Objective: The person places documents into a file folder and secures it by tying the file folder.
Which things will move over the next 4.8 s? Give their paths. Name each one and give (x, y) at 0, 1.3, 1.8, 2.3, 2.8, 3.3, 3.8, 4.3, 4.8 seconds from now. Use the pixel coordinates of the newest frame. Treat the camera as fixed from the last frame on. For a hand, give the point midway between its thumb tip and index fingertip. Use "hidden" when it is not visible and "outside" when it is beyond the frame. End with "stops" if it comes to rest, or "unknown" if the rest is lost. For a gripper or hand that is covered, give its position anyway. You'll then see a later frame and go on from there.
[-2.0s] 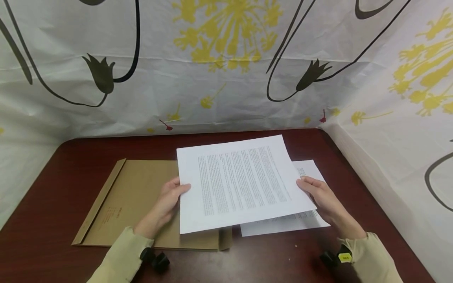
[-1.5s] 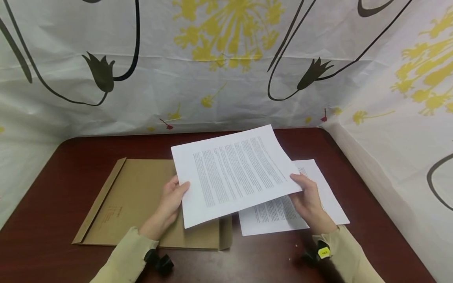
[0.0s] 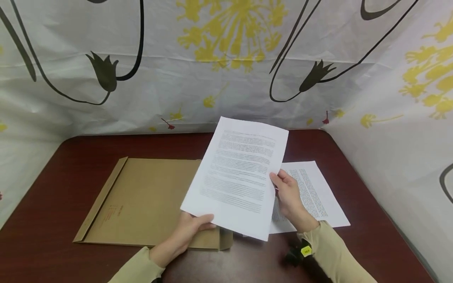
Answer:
printed white paper sheet: (239, 174) (238, 185) (237, 186) (234, 190) (234, 190) (237, 175) (229, 177) (227, 185) (230, 186)
left hand: (216, 209) (206, 202) (206, 203) (200, 196) (193, 185) (194, 185) (184, 181) (177, 178) (180, 178)
right hand: (275, 170) (274, 175) (274, 175) (273, 179) (276, 177) (282, 177) (286, 182) (288, 190) (290, 193)

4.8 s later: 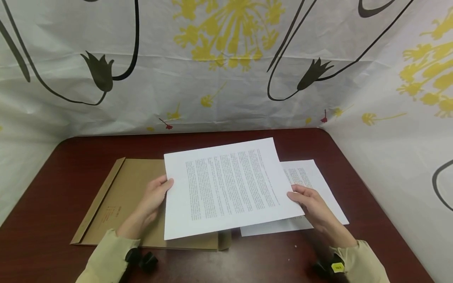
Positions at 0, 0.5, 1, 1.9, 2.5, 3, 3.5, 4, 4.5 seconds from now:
printed white paper sheet: (228, 186) (245, 186) (277, 181) (283, 187) (276, 193) (257, 192) (240, 191) (227, 195) (227, 198)
left hand: (178, 178) (190, 178) (207, 206) (214, 213) (212, 211) stops
right hand: (288, 193) (302, 194) (338, 195) (346, 198) (341, 199) unknown

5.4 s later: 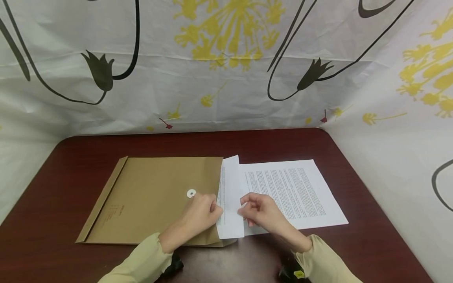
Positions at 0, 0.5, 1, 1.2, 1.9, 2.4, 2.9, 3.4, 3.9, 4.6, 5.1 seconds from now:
printed white paper sheet: (228, 197) (223, 197) (221, 213) hidden hidden hidden hidden hidden hidden hidden hidden
left hand: (215, 210) (216, 210) (217, 211) (217, 211) (218, 212) (215, 212) (218, 213) (235, 213) (257, 228) (255, 227) (258, 225)
right hand: (243, 210) (228, 209) (224, 206) (221, 206) (225, 222) (221, 219) (235, 220) (278, 193) (282, 167) stops

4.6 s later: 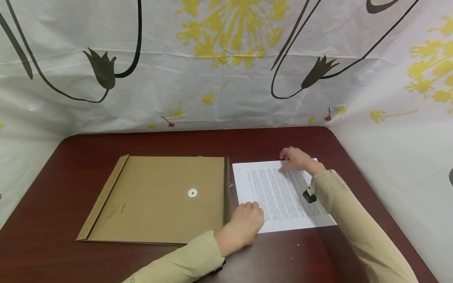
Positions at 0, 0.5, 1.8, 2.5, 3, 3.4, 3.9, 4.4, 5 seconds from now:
printed white paper sheet: (289, 193) (289, 193) (292, 210) (276, 204) (267, 197) (254, 199) (250, 201) (247, 201) (251, 188)
left hand: (258, 226) (261, 224) (237, 185) (224, 160) (225, 172) (215, 171) (211, 174) (208, 173) (216, 182)
right hand: (284, 164) (285, 166) (306, 181) (311, 192) (303, 191) (292, 197) (290, 200) stops

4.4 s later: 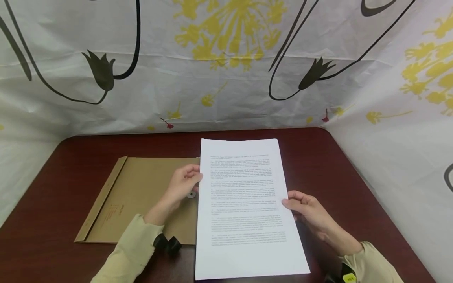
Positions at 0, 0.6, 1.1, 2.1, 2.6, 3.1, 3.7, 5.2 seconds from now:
printed white paper sheet: (245, 200) (249, 188) (238, 195) (237, 215) (244, 199) (244, 199) (272, 192) (275, 189)
left hand: (207, 173) (214, 183) (204, 187) (194, 194) (189, 195) (188, 191) (207, 198) (215, 207)
right hand: (285, 202) (286, 199) (285, 203) (297, 200) (306, 195) (302, 202) (330, 200) (339, 192)

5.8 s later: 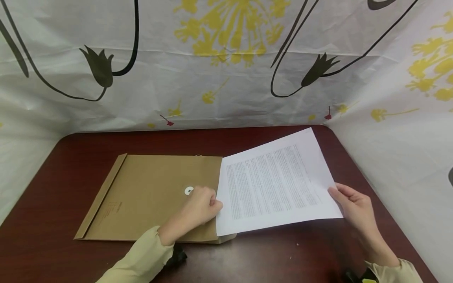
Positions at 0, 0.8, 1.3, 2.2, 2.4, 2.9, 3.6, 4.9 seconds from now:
printed white paper sheet: (266, 185) (245, 193) (230, 195) (230, 196) (230, 196) (231, 194) (227, 195) hidden
left hand: (214, 205) (216, 206) (216, 206) (217, 206) (218, 207) (220, 207) (222, 209) (225, 209)
right hand: (332, 187) (305, 204) (281, 209) (256, 211) (252, 211) (244, 209) (229, 207) (233, 206)

